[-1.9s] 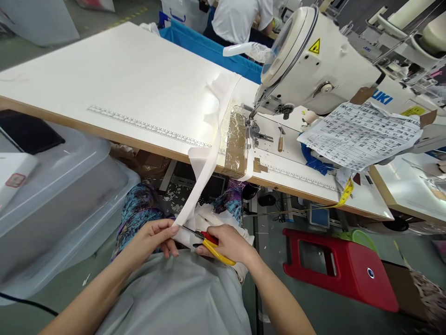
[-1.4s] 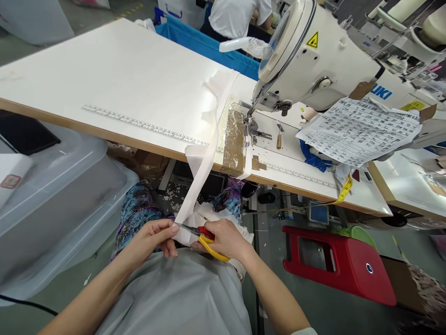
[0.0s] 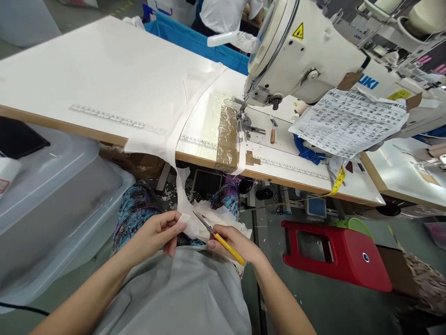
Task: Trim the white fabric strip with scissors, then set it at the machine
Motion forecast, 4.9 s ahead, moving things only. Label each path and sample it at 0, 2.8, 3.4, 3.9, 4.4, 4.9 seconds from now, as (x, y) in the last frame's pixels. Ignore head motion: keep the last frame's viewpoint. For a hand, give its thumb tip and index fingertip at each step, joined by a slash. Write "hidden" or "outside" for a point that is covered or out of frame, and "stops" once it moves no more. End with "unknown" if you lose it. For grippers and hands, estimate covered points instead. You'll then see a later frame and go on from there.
yellow and red scissors: (217, 236) (248, 240) (332, 290) (319, 313) (219, 247) (206, 240)
white fabric strip: (167, 141) (159, 139) (168, 160) (210, 237) (208, 232) (202, 224)
white fabric strip: hidden hidden hidden (190, 109) (195, 152) (191, 151)
left hand: (190, 223)/(185, 234) (162, 129)/(160, 129) (191, 99)/(182, 98) (167, 177)/(161, 185) (184, 231)/(180, 241) (178, 229)/(174, 238)
right hand: (205, 245)/(218, 246) (238, 245)/(238, 244) (299, 275)/(295, 280) (305, 310)/(308, 318) (209, 261)/(227, 258) (194, 253)/(212, 244)

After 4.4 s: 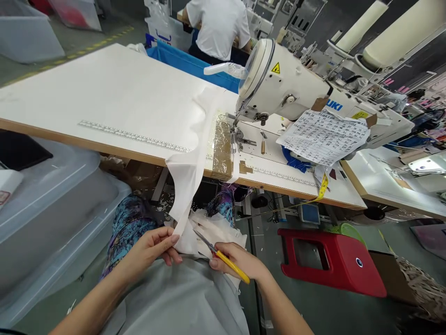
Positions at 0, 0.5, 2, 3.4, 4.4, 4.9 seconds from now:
yellow and red scissors: (217, 252) (203, 246) (222, 247) (209, 246) (209, 237) (290, 257)
white fabric strip: (206, 237) (200, 230) hidden hidden hidden hidden
white fabric strip: (194, 163) (190, 162) (180, 138) (166, 154) (168, 154) (168, 164)
left hand: (183, 236)/(179, 247) (178, 234)/(173, 245) (164, 214)/(161, 217) (189, 228)/(183, 241) (204, 226)/(199, 235) (187, 128)/(188, 125)
right hand: (207, 266)/(224, 263) (192, 260)/(209, 251) (209, 250)/(218, 257) (196, 259)/(218, 254) (196, 242)/(206, 241) (269, 250)/(264, 258)

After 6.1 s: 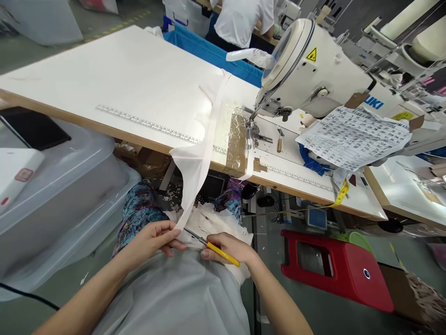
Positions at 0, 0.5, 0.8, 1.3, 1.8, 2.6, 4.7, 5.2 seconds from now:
yellow and red scissors: (210, 246) (206, 243) (204, 242) (220, 248) (229, 248) (220, 240) (358, 323) (257, 273)
white fabric strip: (209, 233) (200, 230) (199, 231) hidden hidden hidden hidden hidden
white fabric strip: (199, 154) (200, 154) (199, 152) (203, 141) (172, 133) (176, 142) (208, 173) (221, 242)
left hand: (186, 229)/(182, 239) (183, 230)/(176, 242) (186, 231)/(178, 242) (194, 206)/(205, 205) (174, 204)/(163, 212) (205, 220)/(197, 230) (206, 101)/(200, 115) (194, 219)/(189, 223)
right hand: (199, 258)/(216, 253) (195, 254)/(214, 246) (193, 252)/(212, 244) (207, 253)/(225, 253) (214, 253)/(229, 256) (208, 249)/(226, 249) (324, 307)/(320, 326) (242, 267)/(250, 273)

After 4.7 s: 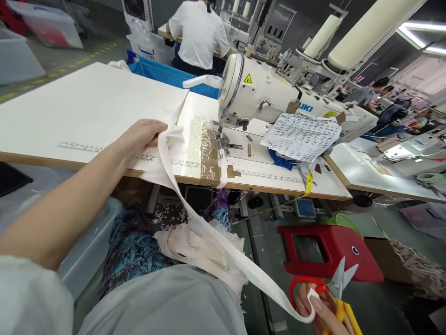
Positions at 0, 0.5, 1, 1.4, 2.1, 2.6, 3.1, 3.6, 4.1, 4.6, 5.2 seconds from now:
yellow and red scissors: (333, 298) (246, 276) (198, 253) (195, 250) (191, 249) (205, 255) (216, 248) (207, 251) (199, 253) (199, 254) (198, 245)
white fabric strip: (178, 191) (199, 253) (183, 246) (174, 244) (173, 241) hidden hidden hidden hidden hidden hidden
white fabric strip: hidden (176, 165) (176, 169) (176, 170) (176, 168) (178, 160) (138, 156) (139, 162) (136, 165) stops
left hand: (169, 125)/(167, 138) (173, 237)/(172, 242) (165, 248)/(168, 255) (164, 247)/(164, 257) (165, 247)/(162, 261) (164, 203)/(162, 196) (142, 237)/(145, 235) (177, 238)/(174, 250) (173, 237)/(172, 250) (173, 237)/(171, 250) (185, 238)/(183, 248)
right hand: (305, 292)/(307, 312) (231, 274)/(241, 278) (190, 266)/(205, 256) (187, 262)/(203, 251) (184, 255)/(197, 249) (193, 261)/(212, 256) (202, 256)/(214, 256) (194, 263)/(211, 260) (186, 267)/(206, 260) (185, 265)/(208, 258) (184, 254)/(196, 251)

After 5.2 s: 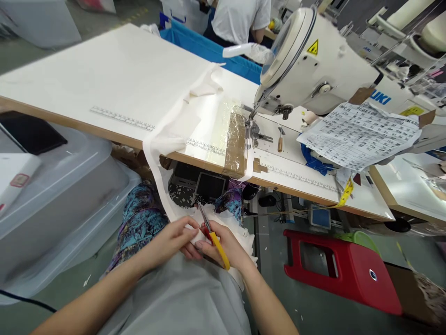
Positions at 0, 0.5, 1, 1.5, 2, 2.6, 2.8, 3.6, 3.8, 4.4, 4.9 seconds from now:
yellow and red scissors: (213, 235) (250, 253) (347, 322) (227, 259) (210, 241) (208, 240) (206, 238) (228, 242) (226, 241) (224, 237) (218, 241)
white fabric strip: (160, 141) (168, 143) (213, 240) (213, 244) (205, 233) (199, 232) (196, 230) hidden hidden hidden hidden
white fabric strip: hidden hidden (205, 120) (220, 155) (218, 159) (218, 160) (218, 157) (221, 155) (223, 153) (155, 145) (164, 143)
left hand: (202, 227)/(197, 235) (182, 103)/(171, 104) (175, 163)/(174, 173) (189, 230)/(186, 235) (184, 225)/(182, 234) (183, 223)/(181, 234) (186, 225)/(182, 237) (182, 189)/(187, 192) (191, 191)/(192, 190) (167, 222)/(173, 221) (197, 223)/(192, 235)
right hand: (198, 242)/(209, 241) (232, 245)/(233, 251) (319, 308)/(322, 319) (215, 266)/(230, 267) (199, 251)/(218, 245) (195, 249)/(217, 245) (193, 247)/(214, 241) (212, 246)/(226, 250) (210, 245)/(223, 248) (208, 241)/(221, 245) (206, 251)/(221, 250)

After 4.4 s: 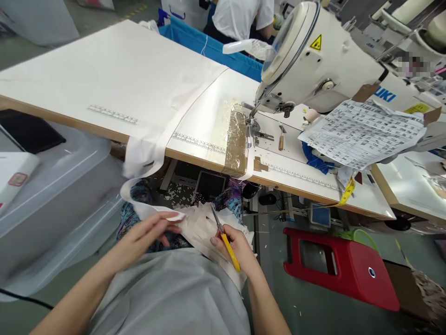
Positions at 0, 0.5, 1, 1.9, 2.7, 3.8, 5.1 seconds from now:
yellow and red scissors: (224, 236) (218, 240) (212, 239) (210, 233) (318, 305) (207, 237) (220, 243)
white fabric strip: (153, 144) (162, 142) (161, 143) (159, 145) (214, 233) (196, 230) hidden
white fabric strip: hidden hidden hidden hidden (194, 129) (198, 148) (201, 140)
left hand: (166, 222)/(172, 220) (197, 223)/(192, 235) (190, 221)/(185, 232) (204, 214)/(199, 222) (170, 187)/(172, 190) (180, 224)/(177, 234) (193, 182)/(193, 181)
right hand: (208, 241)/(221, 244) (205, 250)/(221, 249) (200, 246)/(221, 241) (201, 234)/(214, 235) (297, 300)/(303, 312) (195, 247)/(213, 242) (206, 246)/(224, 248)

